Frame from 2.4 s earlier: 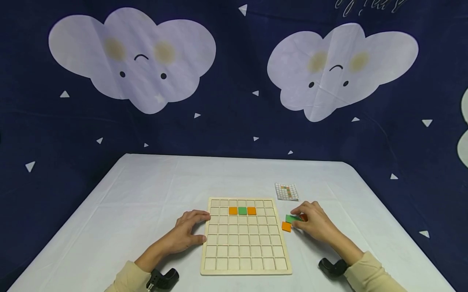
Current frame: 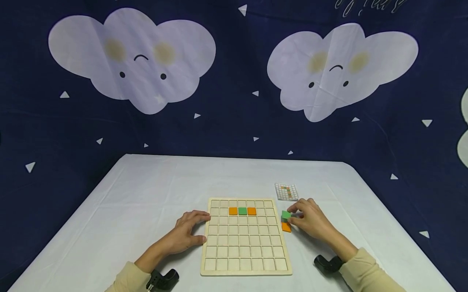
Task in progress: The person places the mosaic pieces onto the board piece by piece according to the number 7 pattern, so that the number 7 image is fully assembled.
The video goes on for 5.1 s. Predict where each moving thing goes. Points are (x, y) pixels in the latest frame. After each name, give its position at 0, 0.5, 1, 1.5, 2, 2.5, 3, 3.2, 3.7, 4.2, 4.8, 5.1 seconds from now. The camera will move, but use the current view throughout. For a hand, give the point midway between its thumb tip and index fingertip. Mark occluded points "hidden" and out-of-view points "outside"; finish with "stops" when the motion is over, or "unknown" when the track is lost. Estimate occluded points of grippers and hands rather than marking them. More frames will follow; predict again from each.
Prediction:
green square tile: (286, 215) (281, 213) (272, 212) (261, 212) (255, 212) (253, 216) (252, 218) stops
right hand: (289, 216) (284, 215) (274, 214) (264, 213) (258, 214) (255, 217) (255, 219) (255, 220) (254, 220) (254, 221) (256, 218) (258, 216)

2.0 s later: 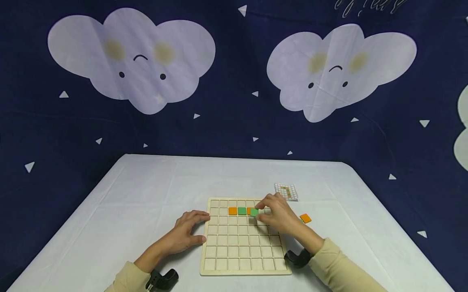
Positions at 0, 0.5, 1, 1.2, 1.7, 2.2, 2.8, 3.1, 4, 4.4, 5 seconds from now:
right hand: (257, 214) (255, 217) (254, 219) (254, 220) (254, 220) (254, 221) (255, 218) (258, 216) (276, 215) (282, 219) (285, 224)

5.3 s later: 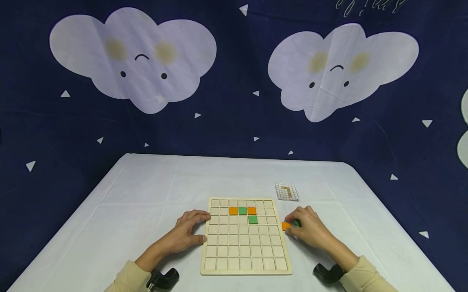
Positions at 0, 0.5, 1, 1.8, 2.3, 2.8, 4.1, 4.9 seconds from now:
orange square tile: (286, 226) (287, 227) (287, 227) (287, 223) (281, 221) (273, 219) (257, 222) (255, 228)
right hand: (287, 226) (289, 228) (290, 228) (290, 225) (285, 222) (277, 220) (261, 223) (258, 229)

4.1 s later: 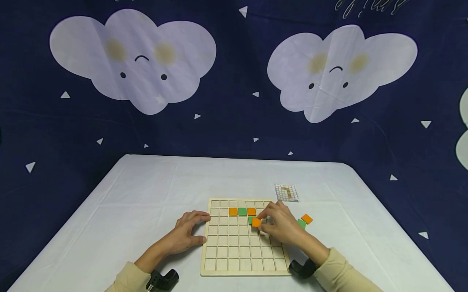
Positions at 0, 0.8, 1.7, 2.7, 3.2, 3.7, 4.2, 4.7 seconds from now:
right hand: (260, 224) (257, 230) (256, 232) (260, 223) (272, 218) (284, 218) (294, 220) (301, 224)

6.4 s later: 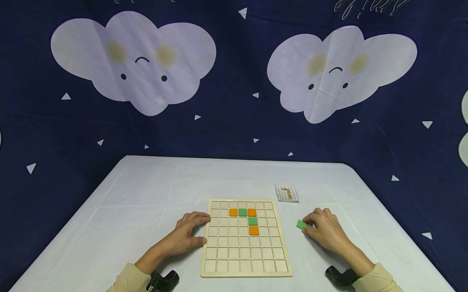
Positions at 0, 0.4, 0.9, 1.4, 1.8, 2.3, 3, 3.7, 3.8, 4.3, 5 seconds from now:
green square tile: (301, 225) (300, 223) (293, 221) (282, 222) (275, 224) (266, 231) (259, 237) (256, 240) stops
right hand: (304, 226) (303, 225) (296, 222) (286, 223) (278, 226) (269, 233) (262, 239) stops

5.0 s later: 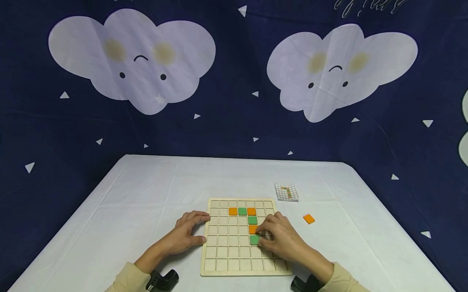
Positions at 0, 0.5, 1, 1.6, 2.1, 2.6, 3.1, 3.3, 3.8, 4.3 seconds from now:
right hand: (258, 239) (268, 230) (284, 220) (298, 217) (306, 216) (311, 219) (312, 222) (311, 223) (314, 222) (315, 221)

